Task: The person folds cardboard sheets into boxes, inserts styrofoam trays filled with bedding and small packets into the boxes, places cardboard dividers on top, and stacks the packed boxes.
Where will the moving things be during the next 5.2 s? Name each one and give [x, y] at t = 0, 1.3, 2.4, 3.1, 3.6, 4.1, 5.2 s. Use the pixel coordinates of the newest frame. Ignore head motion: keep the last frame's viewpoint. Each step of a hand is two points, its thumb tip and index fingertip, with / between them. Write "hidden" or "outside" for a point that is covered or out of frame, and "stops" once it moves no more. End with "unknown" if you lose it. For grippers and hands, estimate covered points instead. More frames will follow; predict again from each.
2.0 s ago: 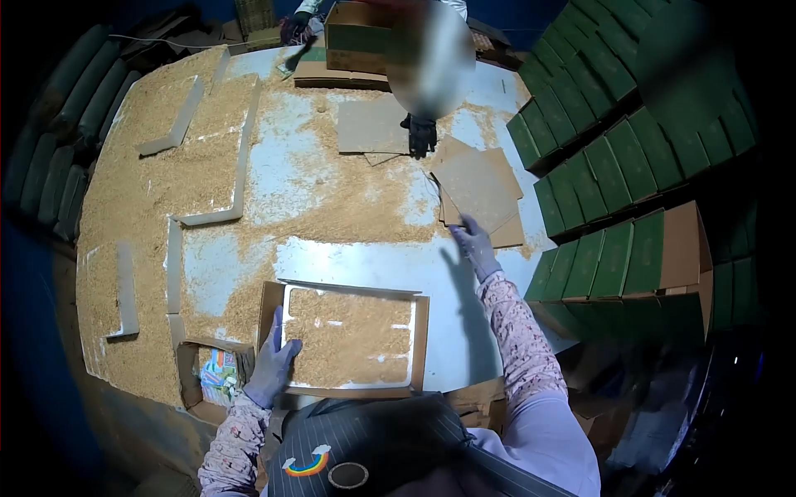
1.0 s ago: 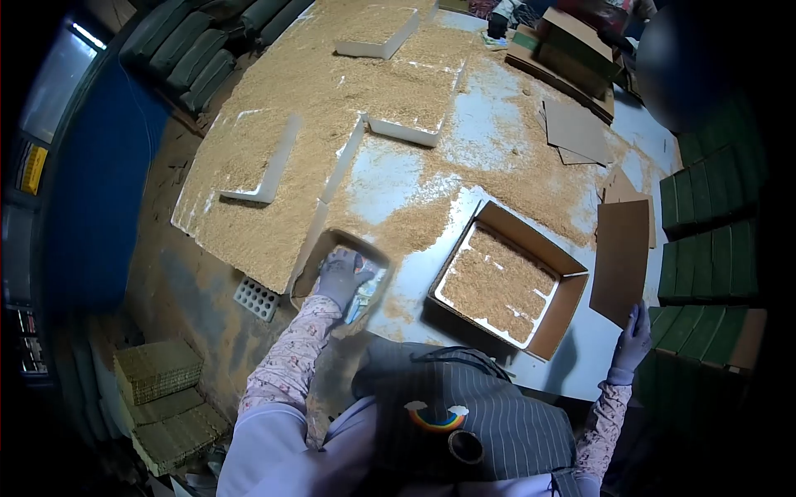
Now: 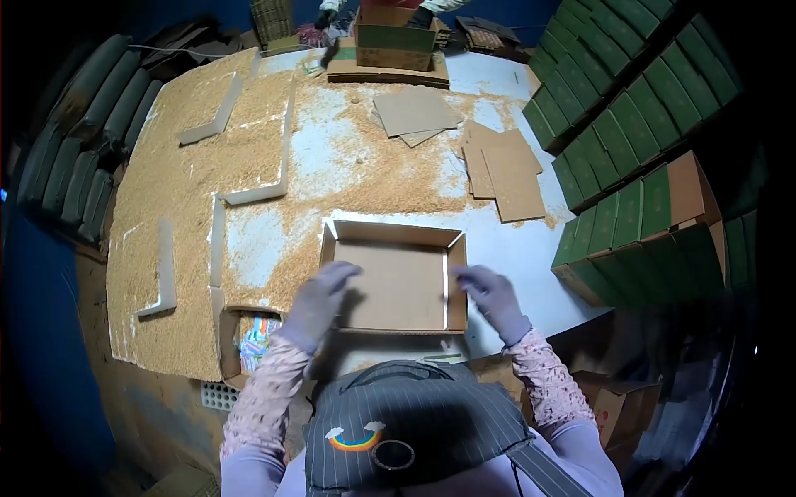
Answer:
green cardboard box: [393, 278] [748, 305] hidden hidden hidden hidden [697, 184]
bundle of flattened boxes: hidden hidden [472, 427] [472, 427] [471, 430] [486, 443] [396, 298]
red plastic tie string: hidden hidden hidden hidden [445, 453] [456, 463] [470, 412]
left hand: [339, 284]/[345, 270] [674, 207]/[659, 193] [499, 398]/[499, 394] [472, 429]/[472, 423] [464, 415]/[463, 404] [480, 440]/[478, 422] [299, 292]/[297, 288]
right hand: [459, 291]/[451, 278] [742, 332]/[740, 322] outside [529, 479]/[527, 474] [463, 452]/[457, 449] [477, 467]/[471, 463] [394, 382]/[387, 370]

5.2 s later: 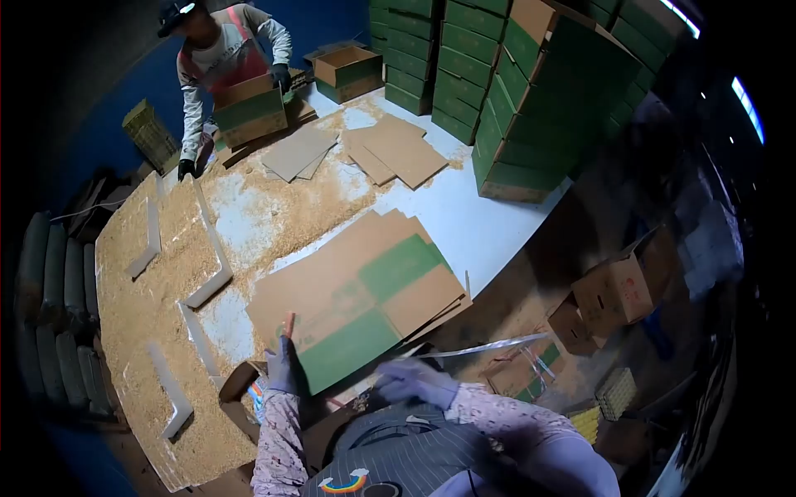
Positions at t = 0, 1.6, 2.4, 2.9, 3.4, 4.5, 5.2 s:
bundle of flattened boxes: [358, 298] [280, 369] stops
green cardboard box: hidden hidden [316, 275] [295, 280] [292, 280] [305, 276] [336, 257]
foam tray with bedding: [155, 395] [155, 395] [155, 395] [155, 395] [155, 395] [188, 253] [313, 269]

